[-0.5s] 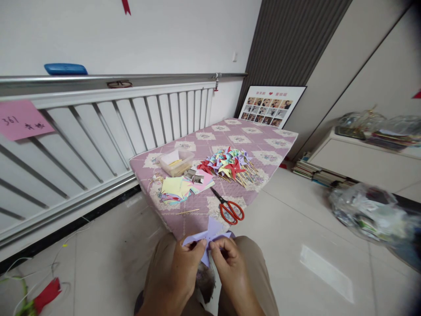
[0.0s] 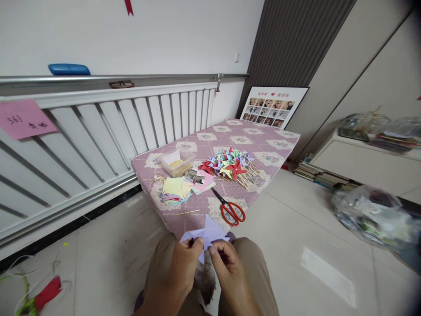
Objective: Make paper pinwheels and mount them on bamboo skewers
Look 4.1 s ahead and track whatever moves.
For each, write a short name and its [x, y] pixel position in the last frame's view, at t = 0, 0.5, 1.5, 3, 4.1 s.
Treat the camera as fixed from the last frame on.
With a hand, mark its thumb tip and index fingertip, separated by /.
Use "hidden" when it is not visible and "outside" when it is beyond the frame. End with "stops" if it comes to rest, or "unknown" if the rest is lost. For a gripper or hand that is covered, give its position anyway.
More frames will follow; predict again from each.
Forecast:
purple paper pinwheel: [207, 236] [199, 238] [202, 252] [207, 245] [196, 239]
left hand: [202, 238]/[205, 242] [195, 235]/[196, 240] [197, 249]/[192, 254] [202, 246]/[204, 249] [192, 238]/[195, 237]
right hand: [211, 247]/[210, 256] [229, 243]/[227, 238] [208, 251]/[213, 263] [211, 243]/[217, 217] [198, 237]/[201, 218]

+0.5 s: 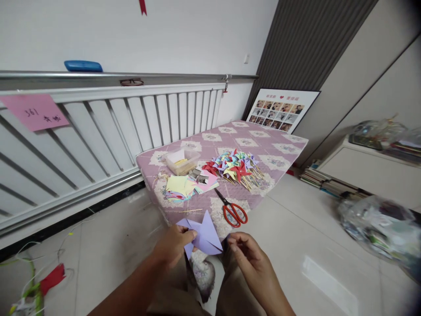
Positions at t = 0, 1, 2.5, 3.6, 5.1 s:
purple paper pinwheel: [201, 236] [205, 249] [209, 243] [198, 237] [196, 214]
left hand: [197, 233]/[199, 238] [199, 246]/[194, 251] [204, 244]/[206, 247] [194, 236]/[197, 235] [193, 214]/[193, 218]
right hand: [232, 243]/[229, 238] [210, 249]/[215, 261] [213, 242]/[220, 217] [200, 236]/[203, 217] unknown

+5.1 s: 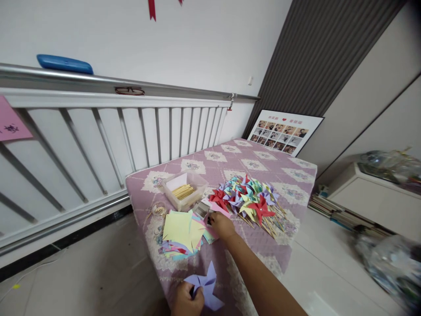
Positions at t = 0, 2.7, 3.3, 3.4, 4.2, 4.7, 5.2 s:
purple paper pinwheel: [205, 286] outside outside outside outside outside outside
left hand: [199, 287]/[200, 294] outside outside outside outside outside outside

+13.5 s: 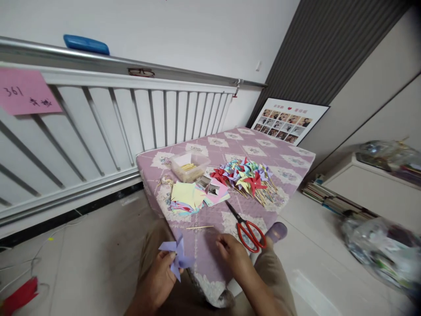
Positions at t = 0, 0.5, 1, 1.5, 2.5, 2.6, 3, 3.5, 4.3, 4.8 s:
purple paper pinwheel: [176, 256] [184, 236] [227, 253] [225, 257] [221, 260] [221, 260] [221, 260] [221, 261] [220, 260] [226, 247]
bamboo skewer: [200, 227] [202, 228] [240, 252] [241, 258] [233, 261] [233, 261] [231, 261] [231, 263] [227, 261] hidden
left hand: [176, 252]/[173, 252] [185, 231]/[183, 230] [225, 246]/[223, 250] [226, 251]/[221, 256] [222, 251]/[214, 256] [220, 251]/[214, 256] [220, 252]/[212, 257] [221, 252]/[213, 257] [220, 249]/[210, 255] [226, 244]/[220, 238]
right hand: [220, 243]/[216, 244] [206, 230]/[204, 233] [242, 252]/[235, 264] [243, 261]/[239, 274] [235, 261]/[234, 276] [235, 261]/[234, 276] [232, 261]/[231, 276] [230, 264]/[232, 278] [226, 262]/[229, 276] [235, 257]/[229, 266]

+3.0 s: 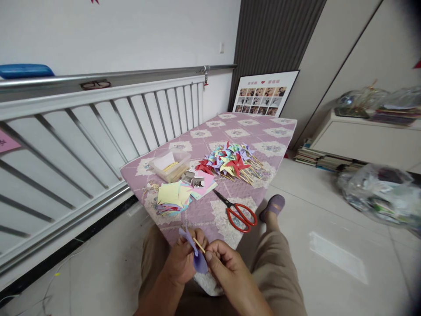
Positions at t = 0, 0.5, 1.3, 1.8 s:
purple paper pinwheel: [195, 250] [196, 251] [196, 249] [203, 235]
left hand: [191, 242]/[190, 249] [193, 242]/[190, 249] [192, 240]/[189, 248] [202, 232]/[199, 228]
right hand: [204, 248]/[209, 262] [203, 251]/[210, 264] [203, 250]/[208, 263] [209, 243]/[210, 252]

